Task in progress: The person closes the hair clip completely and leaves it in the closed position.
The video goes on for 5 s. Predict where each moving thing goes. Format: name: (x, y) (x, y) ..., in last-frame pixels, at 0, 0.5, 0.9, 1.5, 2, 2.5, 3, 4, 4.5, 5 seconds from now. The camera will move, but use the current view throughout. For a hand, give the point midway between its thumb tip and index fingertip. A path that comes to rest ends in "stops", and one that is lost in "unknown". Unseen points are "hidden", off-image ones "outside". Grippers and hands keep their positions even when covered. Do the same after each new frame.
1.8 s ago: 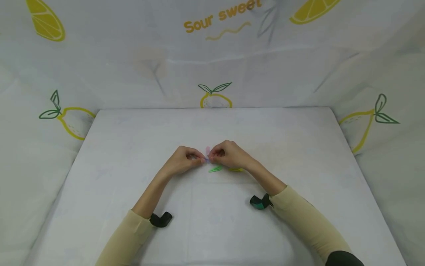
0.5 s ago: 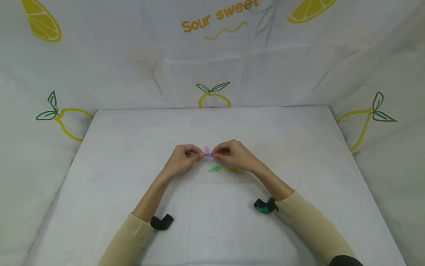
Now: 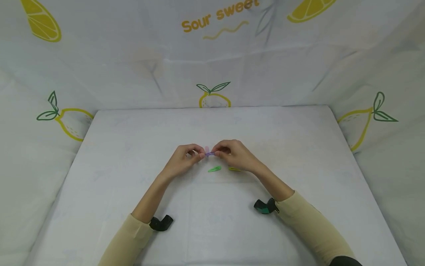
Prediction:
left hand: (209, 156) (210, 156) (210, 157) (209, 159) (209, 159) (207, 160) (208, 162) (209, 165) stops

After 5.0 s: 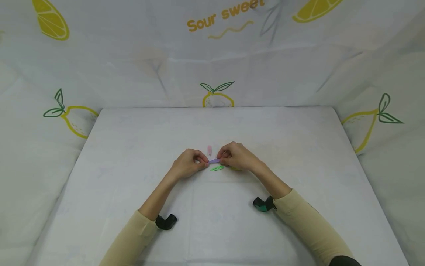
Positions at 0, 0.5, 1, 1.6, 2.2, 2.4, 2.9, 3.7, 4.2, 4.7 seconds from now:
left hand: (212, 165) (213, 165) (212, 165) (212, 165) (212, 164) (211, 163) (212, 158) (213, 155) stops
right hand: (224, 162) (224, 162) (223, 162) (223, 162) (223, 161) (222, 160) (220, 153) (214, 147) (215, 148) (215, 150)

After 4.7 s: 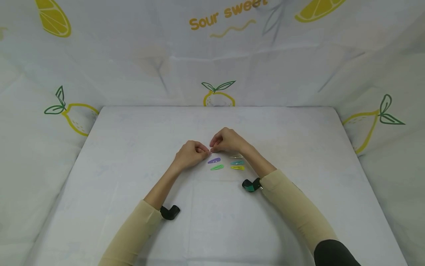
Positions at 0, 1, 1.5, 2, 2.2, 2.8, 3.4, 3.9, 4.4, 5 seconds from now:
pink snap hair clip: (211, 151) (211, 152) (211, 150) (212, 145) (213, 144) (216, 144) (217, 144) (218, 144) (220, 144) (223, 145)
left hand: (213, 154) (214, 154) (214, 153) (213, 149) (214, 148) (216, 146) (218, 146) (218, 148) (219, 148) (221, 149)
right hand: (216, 150) (218, 152) (218, 149) (223, 146) (223, 145) (225, 145) (227, 145) (228, 146) (231, 145) (233, 146)

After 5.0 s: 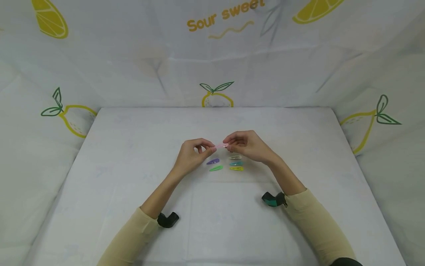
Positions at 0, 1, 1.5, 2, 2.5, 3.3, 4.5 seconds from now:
right hand: (232, 147) (236, 146) (240, 146) (241, 147) (236, 148) (228, 152) (227, 153)

